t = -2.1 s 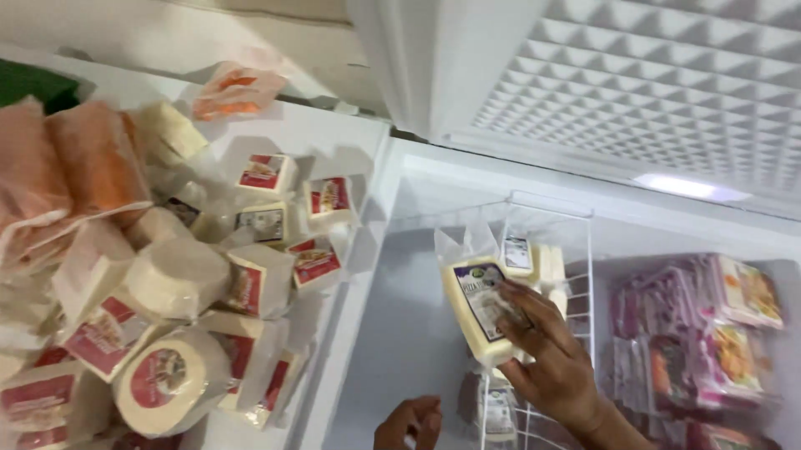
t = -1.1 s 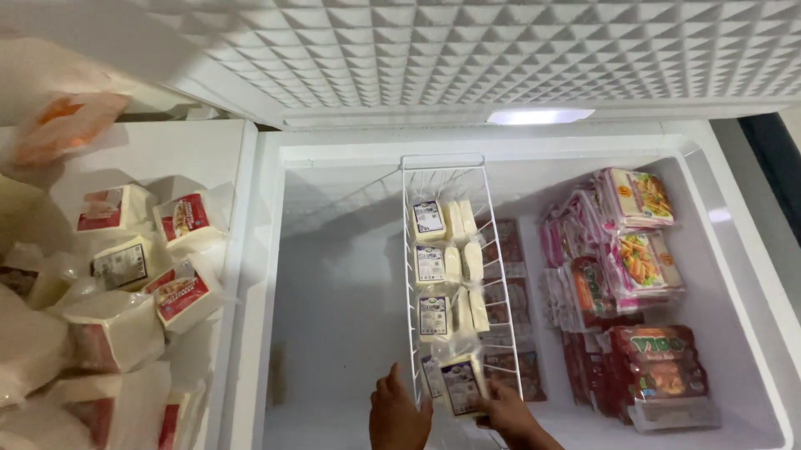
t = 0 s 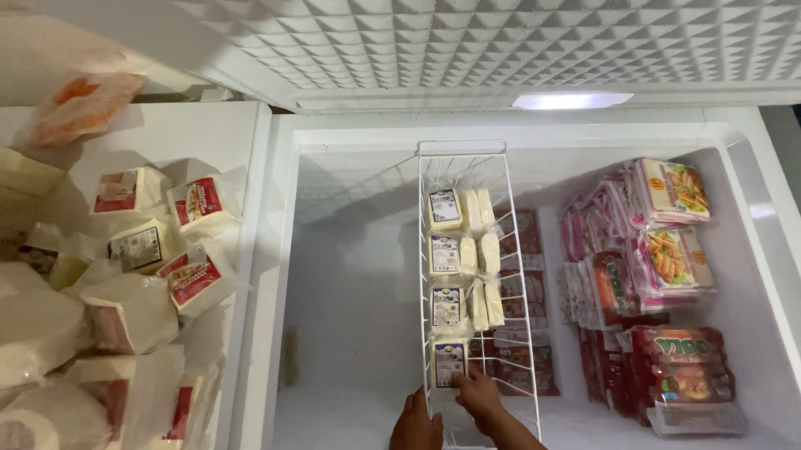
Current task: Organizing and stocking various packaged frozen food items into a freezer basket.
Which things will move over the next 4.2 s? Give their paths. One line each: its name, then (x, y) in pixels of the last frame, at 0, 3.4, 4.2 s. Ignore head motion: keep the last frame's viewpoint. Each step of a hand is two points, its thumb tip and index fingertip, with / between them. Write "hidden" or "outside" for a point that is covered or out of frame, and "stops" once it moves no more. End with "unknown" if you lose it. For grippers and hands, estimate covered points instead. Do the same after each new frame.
bundle of pale cheese packs: (25, 188) (43, 202) (41, 238)
left hand: (436, 420)/(424, 388) outside (26, 265)/(33, 277)
right hand: (456, 375)/(450, 371) (13, 188)/(14, 183) (26, 257)/(33, 251)

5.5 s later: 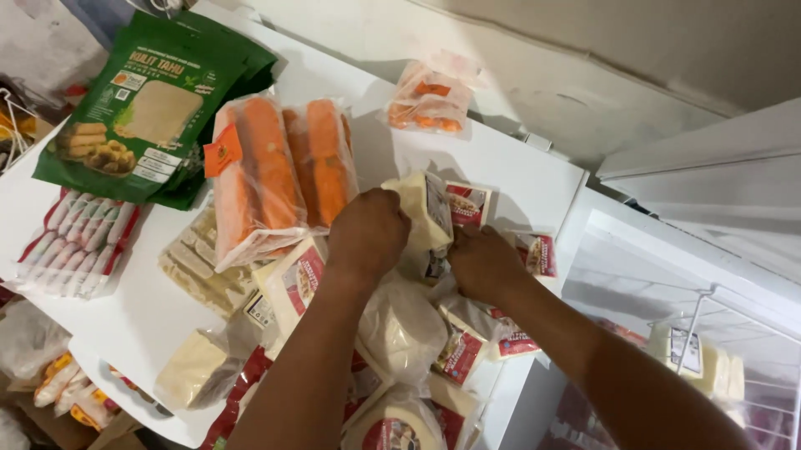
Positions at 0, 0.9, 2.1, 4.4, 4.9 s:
cheese pack with purple label: (437, 264) (445, 262) (640, 295) outside outside
left hand: (392, 212)/(392, 223) (381, 219)/(379, 229) (383, 226)/(372, 233) unknown
right hand: (465, 280)/(461, 258) (472, 287)/(464, 245) (576, 321)/(622, 236) outside outside

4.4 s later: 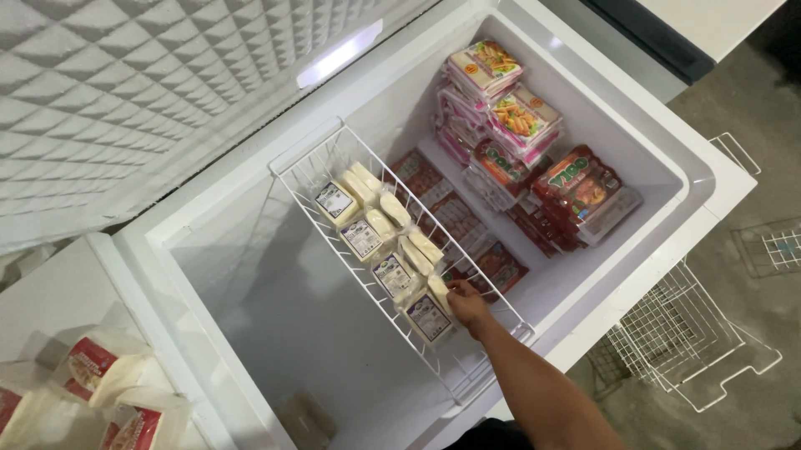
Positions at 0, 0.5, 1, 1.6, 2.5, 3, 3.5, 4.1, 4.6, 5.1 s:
right hand: (444, 297)/(443, 288) (448, 304)/(449, 286) (356, 296)/(372, 287) outside outside outside outside outside outside outside

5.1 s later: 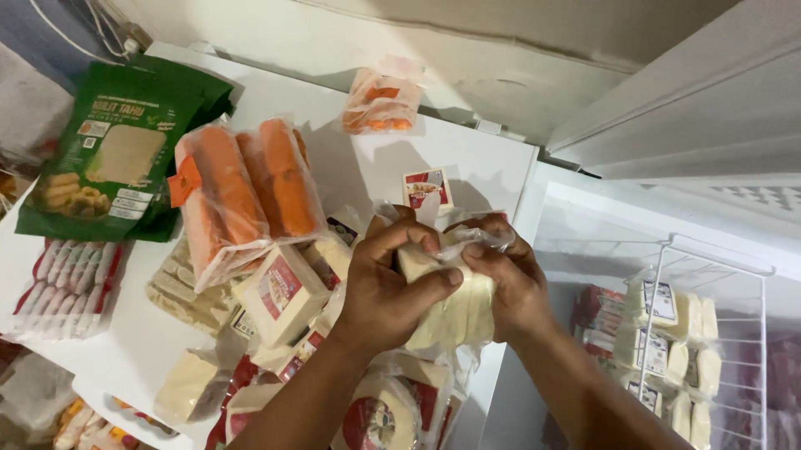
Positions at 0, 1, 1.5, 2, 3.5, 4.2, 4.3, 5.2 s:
bundle of pale cheese packs: (444, 297) (460, 344) (399, 254) (463, 345) (402, 364) (418, 388) (418, 386) (425, 393)
thin pale cheese pack: (479, 306) (504, 360) (565, 281) (598, 366) hidden outside outside outside
left hand: (461, 278)/(435, 260) (479, 307)/(478, 290) (360, 210)/(369, 221) (443, 281)/(450, 289) (396, 307)/(400, 309) (413, 328)/(416, 336) (409, 331)/(413, 337) (424, 337)/(428, 344)
right hand: (476, 254)/(473, 241) (525, 222)/(502, 276) (692, 193)/(682, 223) (722, 318)/(651, 337) outside outside outside outside

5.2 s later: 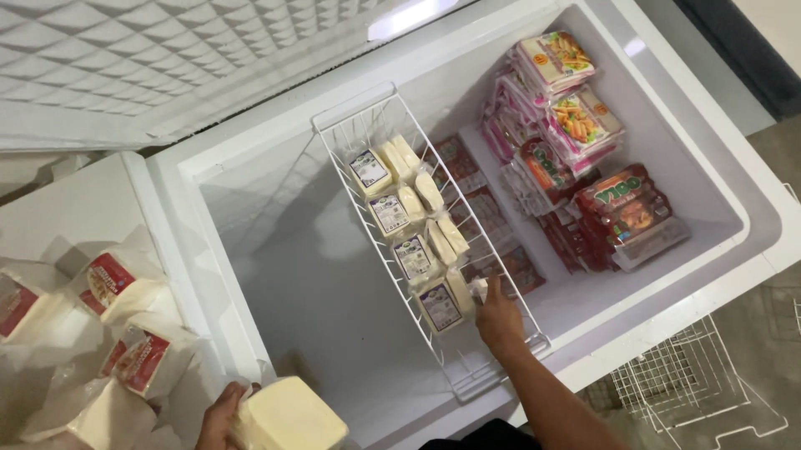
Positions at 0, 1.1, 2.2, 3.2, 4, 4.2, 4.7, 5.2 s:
bundle of pale cheese packs: (290, 419) (335, 433) (348, 418) (419, 421) (383, 387) (372, 372) (356, 388) (372, 403)
thin pale cheese pack: (479, 294) (467, 282) (462, 288) stops
left hand: (234, 390)/(247, 388) (286, 407)/(300, 403) (349, 410)/(326, 364) (414, 409)/(405, 416) (386, 427)/(351, 394) (392, 420)/(371, 419) (384, 409)/(381, 424) (393, 409)/(378, 390)
right hand: (482, 306)/(496, 270) (468, 294)/(472, 273) outside/(343, 381) (454, 414)/(439, 399) (394, 432)/(382, 352) (382, 406)/(371, 355) (385, 369)/(373, 362) (392, 378)/(379, 381)

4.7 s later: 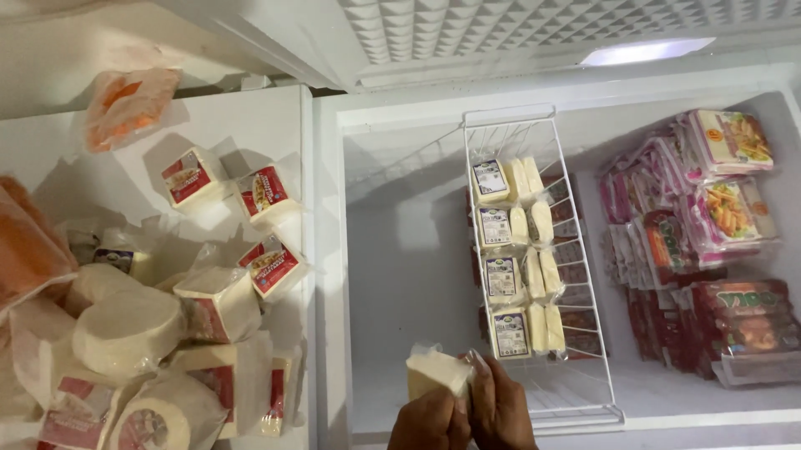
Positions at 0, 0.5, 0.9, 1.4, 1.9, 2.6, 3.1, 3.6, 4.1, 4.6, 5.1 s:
bundle of pale cheese packs: (439, 376) (456, 397) (461, 424) (464, 434) (477, 378) (485, 343) (470, 398) (463, 426) (545, 363) (536, 378) (527, 373)
left hand: (460, 407)/(451, 419) (477, 412)/(471, 389) (470, 425)/(463, 410) (452, 431)/(459, 429) (490, 417)/(469, 350) (473, 363)/(471, 321) unknown
right hand: (477, 372)/(462, 360) (482, 383)/(463, 380) (474, 394)/(467, 413) (472, 404)/(480, 428) (489, 333)/(486, 352) (486, 381)/(479, 326) unknown

